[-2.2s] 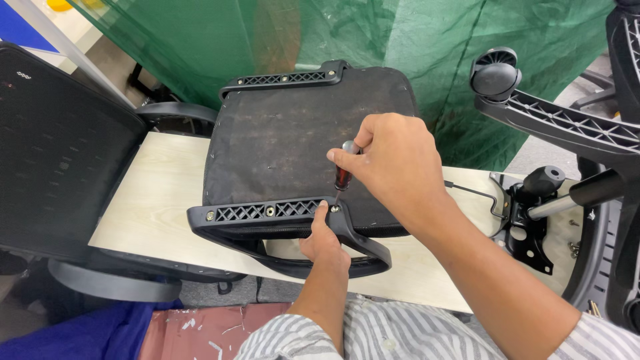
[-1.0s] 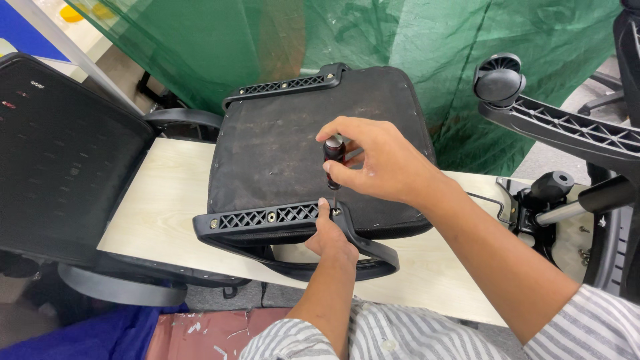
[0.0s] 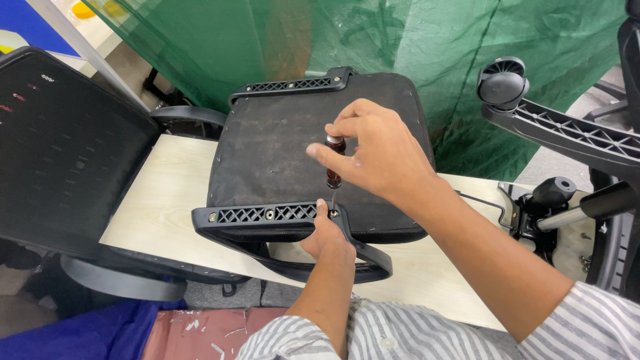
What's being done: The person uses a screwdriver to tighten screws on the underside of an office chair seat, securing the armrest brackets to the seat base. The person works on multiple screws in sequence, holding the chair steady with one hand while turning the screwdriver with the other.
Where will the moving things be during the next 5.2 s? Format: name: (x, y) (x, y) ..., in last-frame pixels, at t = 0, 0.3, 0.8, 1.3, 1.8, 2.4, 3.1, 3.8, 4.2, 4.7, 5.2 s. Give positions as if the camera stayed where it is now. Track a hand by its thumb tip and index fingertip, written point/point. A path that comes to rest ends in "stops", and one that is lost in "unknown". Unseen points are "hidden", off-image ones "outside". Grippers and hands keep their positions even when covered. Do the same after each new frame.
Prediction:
right hand: (317, 155)/(332, 132) (331, 155)/(327, 126) (320, 151)/(355, 142) (310, 151)/(339, 130) (330, 160)/(339, 137) (306, 154)/(350, 141) (334, 161)/(326, 136) (330, 166)/(317, 132) (324, 171)/(324, 130) (326, 192)/(320, 134) (329, 199)/(323, 134)

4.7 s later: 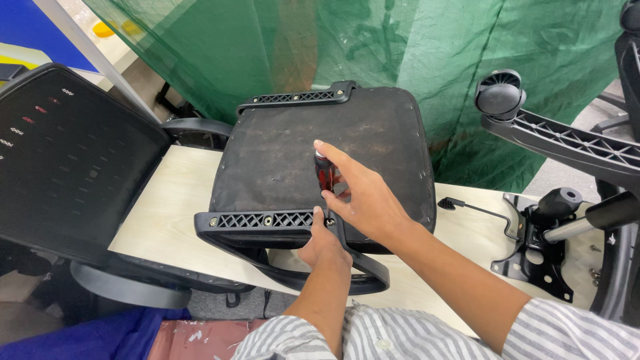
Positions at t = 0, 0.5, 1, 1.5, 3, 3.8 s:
right hand: (325, 198)/(319, 143) (328, 205)/(322, 143) (322, 205)/(326, 146) (333, 204)/(333, 143) (323, 189)/(318, 147) (325, 203)/(317, 143)

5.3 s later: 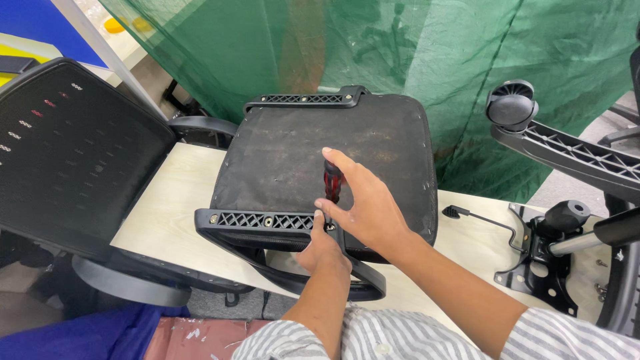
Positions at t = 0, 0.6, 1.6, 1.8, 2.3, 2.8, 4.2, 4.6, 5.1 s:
right hand: (323, 207)/(328, 151) (326, 194)/(329, 148) (326, 198)/(331, 148) (330, 203)/(329, 147) (325, 203)/(329, 149) (328, 206)/(331, 146) (325, 212)/(328, 151) (323, 208)/(333, 147) (328, 205)/(330, 148)

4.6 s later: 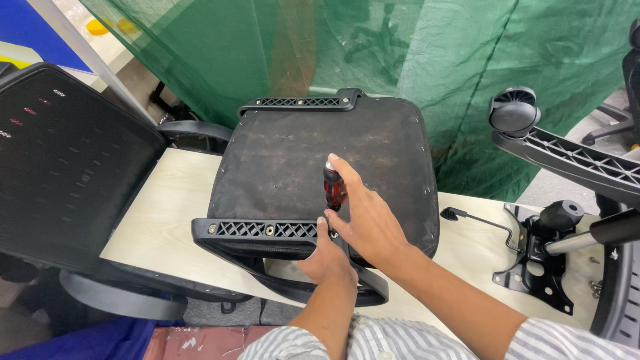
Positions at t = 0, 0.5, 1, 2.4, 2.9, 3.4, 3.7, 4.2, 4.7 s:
left hand: (320, 220)/(308, 243) (322, 220)/(312, 244) (321, 219)/(314, 238) (325, 208)/(327, 230) (321, 216)/(313, 238) (322, 219)/(314, 245) (323, 219)/(313, 246) (321, 218)/(315, 241) (321, 216)/(316, 240)
right hand: (327, 216)/(337, 154) (333, 213)/(334, 156) (326, 216)/(326, 160) (325, 217)/(323, 163) (322, 214)/(324, 164) (326, 198)/(331, 164) (324, 198)/(327, 170) (331, 206)/(324, 168) (323, 210)/(317, 171)

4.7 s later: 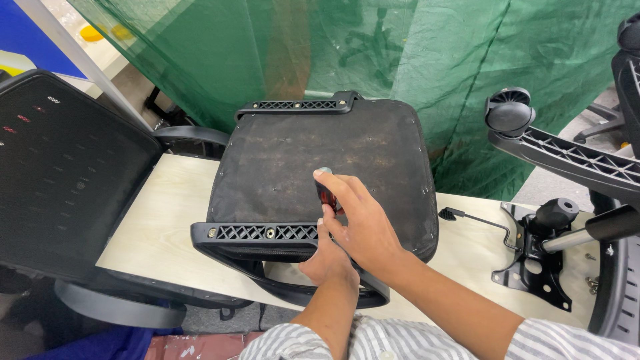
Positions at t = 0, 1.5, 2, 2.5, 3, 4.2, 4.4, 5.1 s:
right hand: (325, 212)/(319, 173) (322, 208)/(320, 163) (332, 195)/(319, 156) (336, 190)/(331, 160) (330, 186)/(329, 162) (325, 215)/(332, 163) stops

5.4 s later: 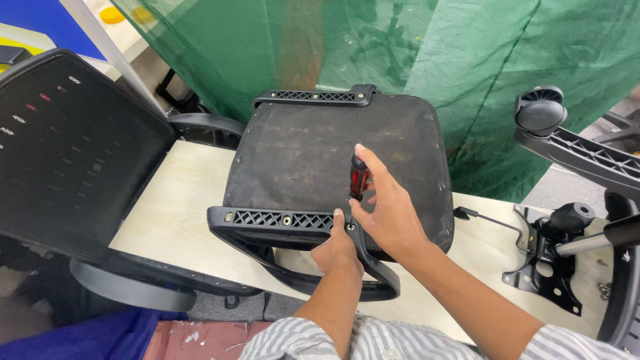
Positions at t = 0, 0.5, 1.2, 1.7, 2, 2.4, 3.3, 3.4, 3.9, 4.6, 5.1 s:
screwdriver with red and black handle: (357, 184) (353, 184) (355, 184) (353, 185) (356, 188) (359, 191) (358, 184) (361, 182) (367, 179) stops
right hand: (351, 206)/(360, 146) (345, 203)/(355, 145) (347, 205)/(354, 147) (352, 173)/(343, 153) (344, 180)/(353, 157) (338, 175)/(372, 165) (357, 187)/(344, 150) (361, 183)/(350, 147) (360, 179)/(362, 139) (382, 166)/(375, 150) (367, 164)/(380, 157)

